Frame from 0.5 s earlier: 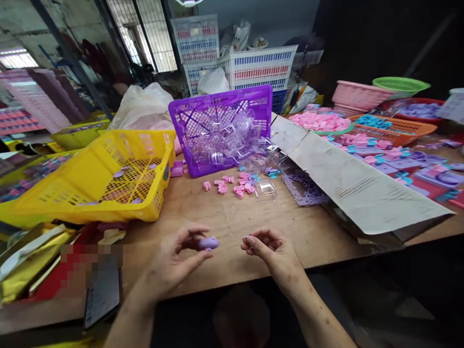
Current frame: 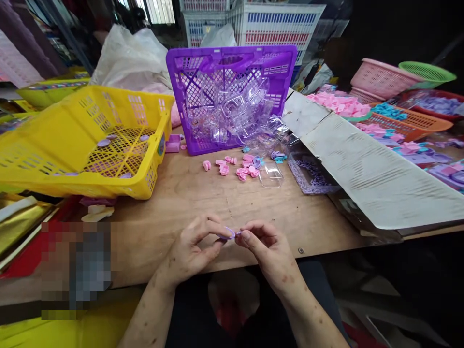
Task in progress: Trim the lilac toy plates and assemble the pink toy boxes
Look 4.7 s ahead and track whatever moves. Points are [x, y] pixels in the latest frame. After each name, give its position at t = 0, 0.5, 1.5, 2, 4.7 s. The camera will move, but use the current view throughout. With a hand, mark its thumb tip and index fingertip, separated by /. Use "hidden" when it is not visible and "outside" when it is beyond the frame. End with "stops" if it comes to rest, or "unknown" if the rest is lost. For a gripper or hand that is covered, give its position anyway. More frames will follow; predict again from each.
lilac toy plate: [227, 235] [222, 234] [227, 241] [228, 241] [204, 228]
left hand: [223, 239]/[232, 237] [223, 240]/[229, 237] [223, 244]/[232, 246] [224, 242]/[233, 238] [219, 237]/[213, 222]
right hand: [240, 232]/[239, 232] [236, 235]/[236, 235] [231, 235]/[232, 231] [229, 236]/[231, 234] [256, 224]/[249, 214]

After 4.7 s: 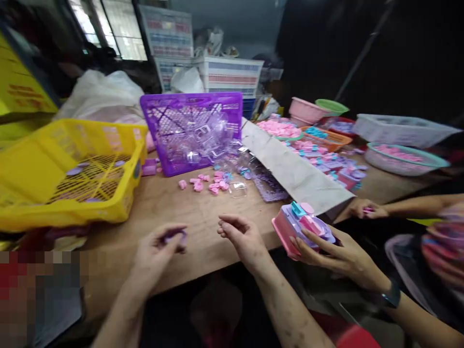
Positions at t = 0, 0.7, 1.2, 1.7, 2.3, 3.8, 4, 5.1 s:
lilac toy plate: [176, 237] [192, 244] [194, 243] [195, 244] [197, 244] hidden hidden hidden
pink toy box with lilac top: [301, 230] [301, 230] [301, 230] [301, 230] [301, 230] [301, 230] [246, 208] [170, 244]
left hand: [189, 240]/[185, 231] [197, 239]/[202, 236] [197, 240]/[198, 233] [198, 242]/[200, 241] [195, 243]/[199, 239] [244, 238]/[226, 213] [251, 231]/[232, 195] [199, 266]/[169, 222]
right hand: [216, 224]/[213, 220] [202, 237]/[204, 228] [200, 234]/[203, 237] [199, 239]/[201, 241] [198, 239]/[199, 244] [252, 176]/[252, 181] unknown

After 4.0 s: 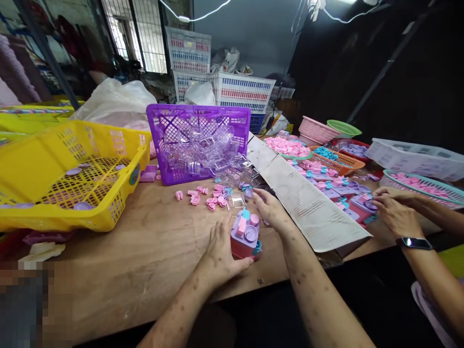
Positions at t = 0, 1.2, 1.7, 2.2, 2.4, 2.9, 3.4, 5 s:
pink toy box with lilac top: [245, 235] [181, 261] [178, 262] [181, 260] [177, 261] [175, 263] [173, 267] hidden
clear plastic lid: [236, 202] [235, 214] [149, 259] [162, 261] [162, 260] [166, 260] [164, 259] [183, 258]
left hand: [249, 261]/[232, 215] [182, 298]/[159, 238] [179, 298]/[161, 239] [181, 302]/[160, 240] [180, 302]/[158, 241] [180, 300]/[159, 245] [149, 253]/[162, 253] unknown

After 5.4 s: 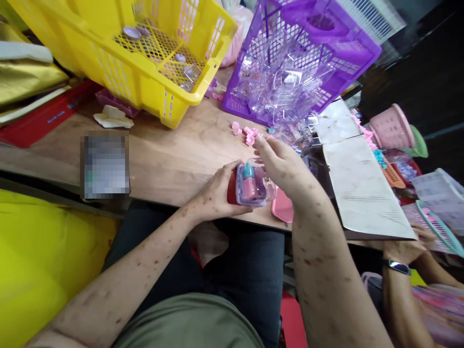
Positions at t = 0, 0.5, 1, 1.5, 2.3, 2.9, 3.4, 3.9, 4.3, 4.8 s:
clear plastic lid: [254, 183] [254, 185] [251, 186] [251, 185] [252, 186] [244, 180] [247, 182] [246, 181] [254, 184] [248, 185]
left hand: [254, 211]/[246, 161] [253, 213]/[249, 164] [253, 212]/[252, 166] [254, 214]/[247, 163] [251, 209]/[245, 171] [252, 212]/[245, 169] [247, 210]/[243, 176] [248, 209]/[244, 172] stops
right hand: [252, 137]/[250, 152] [246, 158]/[248, 162] [244, 159]/[245, 160] [245, 151]/[237, 156] [238, 162]/[230, 158] [237, 199]/[238, 156] [241, 193]/[228, 162] [240, 195]/[230, 163] [236, 155]/[235, 147] [240, 170]/[235, 153]

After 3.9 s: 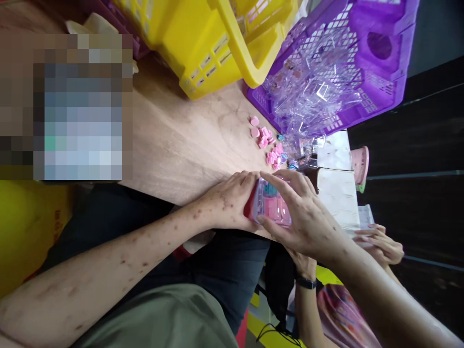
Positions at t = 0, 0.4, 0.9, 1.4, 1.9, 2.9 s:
pink toy box with lilac top: [265, 201] [265, 202] [259, 202] [263, 202] [260, 200] [249, 200]
clear plastic lid: [276, 201] [274, 201] [266, 202] [271, 202] [268, 201] [258, 193]
left hand: [260, 226]/[265, 185] [259, 228]/[269, 181] [261, 229]/[269, 184] [260, 226]/[269, 181] [257, 229]/[270, 178] [265, 216]/[260, 178]
right hand: [261, 214]/[261, 174] [280, 172]/[270, 156] [268, 184]/[262, 160] [269, 184]/[264, 165] [289, 176]/[278, 164] [296, 199]/[274, 192]

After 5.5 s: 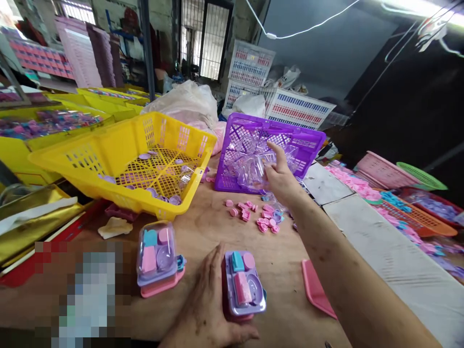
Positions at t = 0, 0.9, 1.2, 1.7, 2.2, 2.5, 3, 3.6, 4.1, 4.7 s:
pink toy box with lilac top: [244, 285] [242, 279] [249, 277] [253, 277] [254, 279] [259, 276] stops
clear plastic lid: [255, 170] [248, 287] [237, 283] [237, 281] [237, 281] [235, 284] [237, 283] [236, 282] [240, 282] [249, 274]
left hand: [247, 336]/[219, 249] [257, 337]/[228, 244] [252, 329]/[234, 252] [249, 326]/[234, 254] [247, 323]/[234, 257] [251, 323]/[234, 253] [251, 324]/[234, 256] [252, 324]/[234, 258] [251, 324]/[235, 260] [253, 324]/[230, 253]
right hand: [263, 166]/[257, 153] [239, 290]/[229, 246] [234, 285]/[223, 250] [233, 287]/[223, 249] [234, 287]/[224, 252] [229, 277]/[226, 258] [233, 277]/[226, 256] [229, 276]/[226, 259] [233, 275]/[229, 257] [248, 260]/[242, 253]

